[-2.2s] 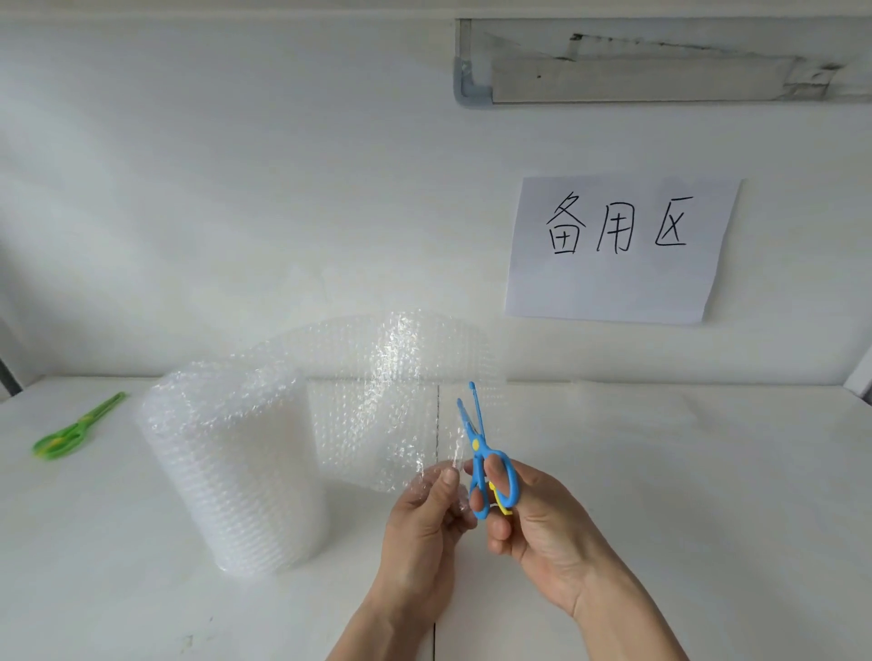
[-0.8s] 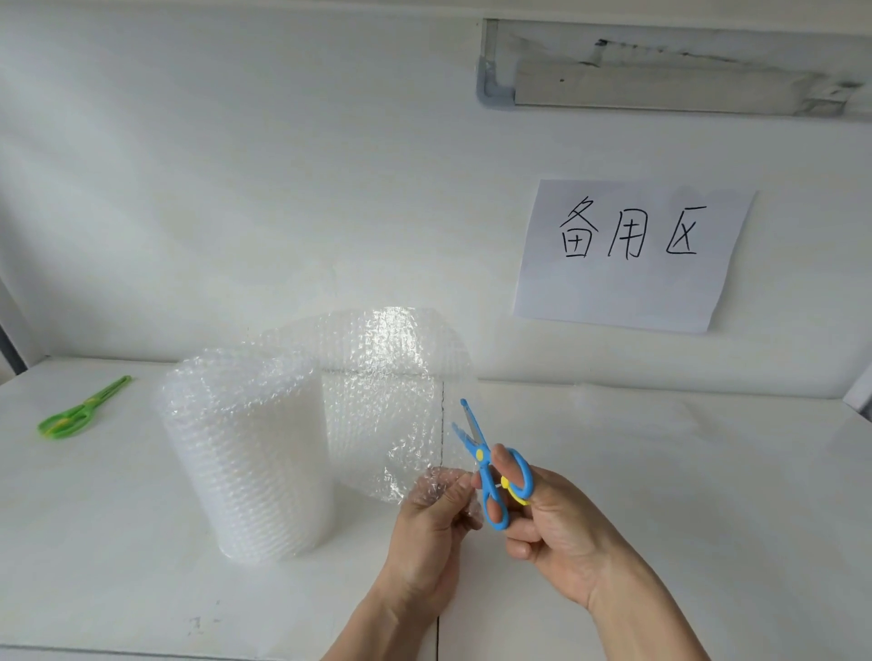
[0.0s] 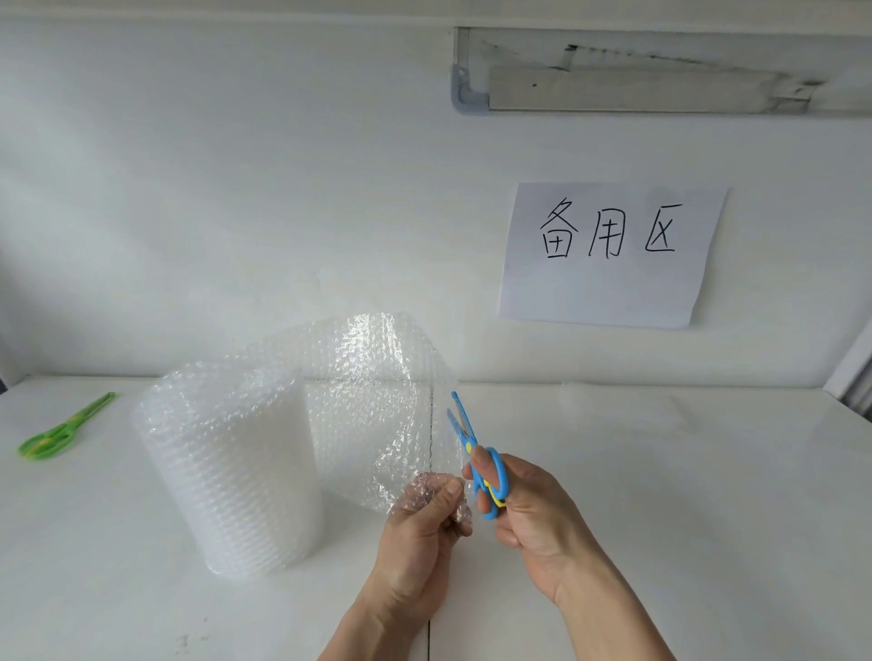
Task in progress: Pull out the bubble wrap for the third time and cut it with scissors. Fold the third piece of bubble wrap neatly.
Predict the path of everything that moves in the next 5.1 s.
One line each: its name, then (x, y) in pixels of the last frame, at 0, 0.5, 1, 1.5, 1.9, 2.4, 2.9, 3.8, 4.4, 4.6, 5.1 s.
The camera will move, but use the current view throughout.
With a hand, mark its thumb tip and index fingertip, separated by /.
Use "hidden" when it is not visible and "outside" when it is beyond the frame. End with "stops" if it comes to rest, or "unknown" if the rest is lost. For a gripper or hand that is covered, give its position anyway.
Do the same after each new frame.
blue scissors: (476, 458) (479, 440) (482, 417) (488, 401) (496, 385) (496, 367) (503, 360) (524, 395) (571, 516) (587, 524) (613, 554)
left hand: (463, 488)/(461, 493) (469, 493)/(463, 499) (476, 496)/(462, 499) (476, 494)/(464, 499) (472, 494)/(464, 502) (472, 495)/(464, 502) (471, 496)/(464, 504) (462, 485)/(461, 492) (463, 481)/(462, 492) (462, 483)/(458, 494) (479, 510)/(467, 509)
right hand: (464, 446)/(464, 483) (474, 430)/(463, 463) (475, 415)/(463, 442) (486, 399)/(471, 427) (495, 377)/(472, 404) (495, 355)/(478, 384) (500, 347)/(484, 376) (506, 394)/(530, 413) (576, 522)/(588, 523) (589, 536)/(602, 538) (619, 564)/(625, 562)

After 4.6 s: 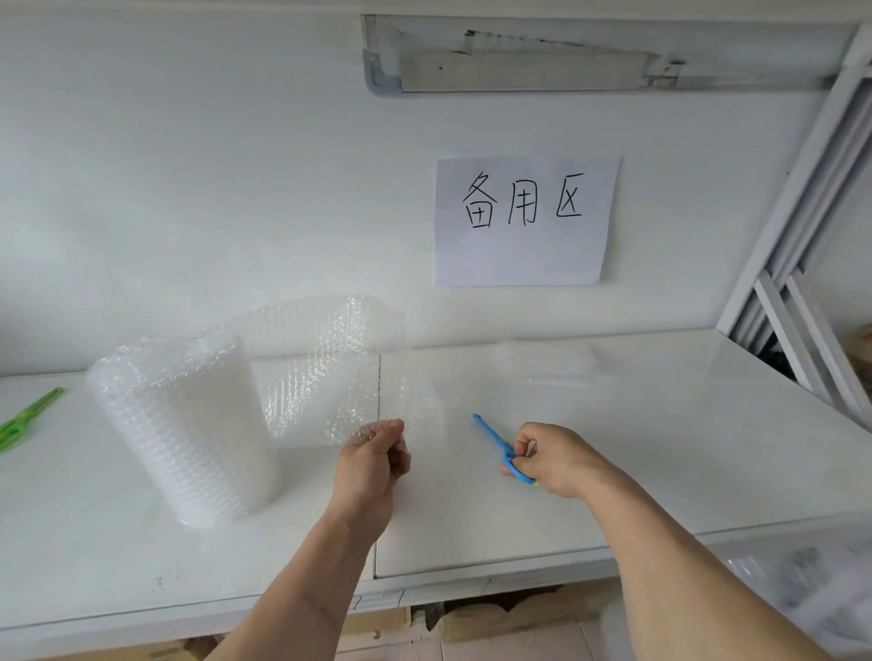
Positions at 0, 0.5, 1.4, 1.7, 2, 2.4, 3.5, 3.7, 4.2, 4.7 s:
blue scissors: (505, 448) (526, 468) (544, 456) stops
small bubble wrap sheet: (425, 416) (425, 416) (425, 416) (449, 480) (441, 449) (447, 447) (434, 461) (435, 459) (415, 466) (425, 468)
left hand: (401, 427)/(396, 436) (414, 447)/(404, 447) (412, 501)/(432, 467) (416, 498)/(415, 499) (408, 485)/(405, 490) (418, 477)/(411, 490) (401, 468)/(392, 452) (404, 468)/(413, 436) (401, 465)/(395, 429) (409, 466)/(419, 451)
right hand: (511, 460)/(520, 460) (535, 479)/(539, 476) (469, 477)/(477, 499) (502, 452)/(476, 467) (476, 490)/(470, 479) (484, 469)/(489, 499) (468, 459)/(488, 479) (466, 465)/(488, 480) (424, 479)/(439, 439) (438, 475)/(448, 439)

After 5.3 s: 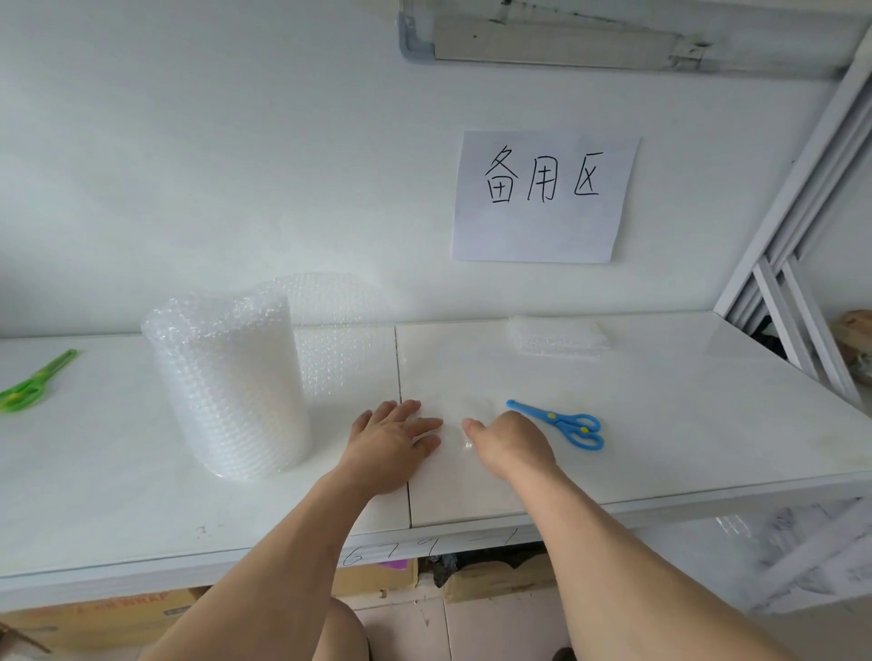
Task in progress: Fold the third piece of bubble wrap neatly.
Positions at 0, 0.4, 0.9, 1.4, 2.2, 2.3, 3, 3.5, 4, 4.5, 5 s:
small bubble wrap sheet: (448, 431) (469, 417) (560, 321) (560, 323) (540, 335) (533, 333) (520, 332) (522, 334) (525, 335) (526, 344) (521, 348)
left hand: (435, 432)/(440, 415) (442, 416)/(445, 404) (521, 322)/(516, 326) (551, 336)/(541, 318) (533, 351)/(518, 336) (525, 353)/(509, 338) (513, 357)/(498, 331) (509, 356)/(496, 335) (506, 354)/(496, 332) (507, 360)/(498, 352) (503, 340)/(496, 330)
right hand: (470, 419)/(492, 441) (496, 419)/(505, 412) (589, 324)/(603, 320) (576, 326)/(589, 322) (564, 330)/(578, 320) (554, 329)/(566, 320) (541, 338)/(546, 327) (548, 351)/(548, 337) (554, 353)/(548, 336) (555, 353)/(546, 345) (540, 334)/(542, 322)

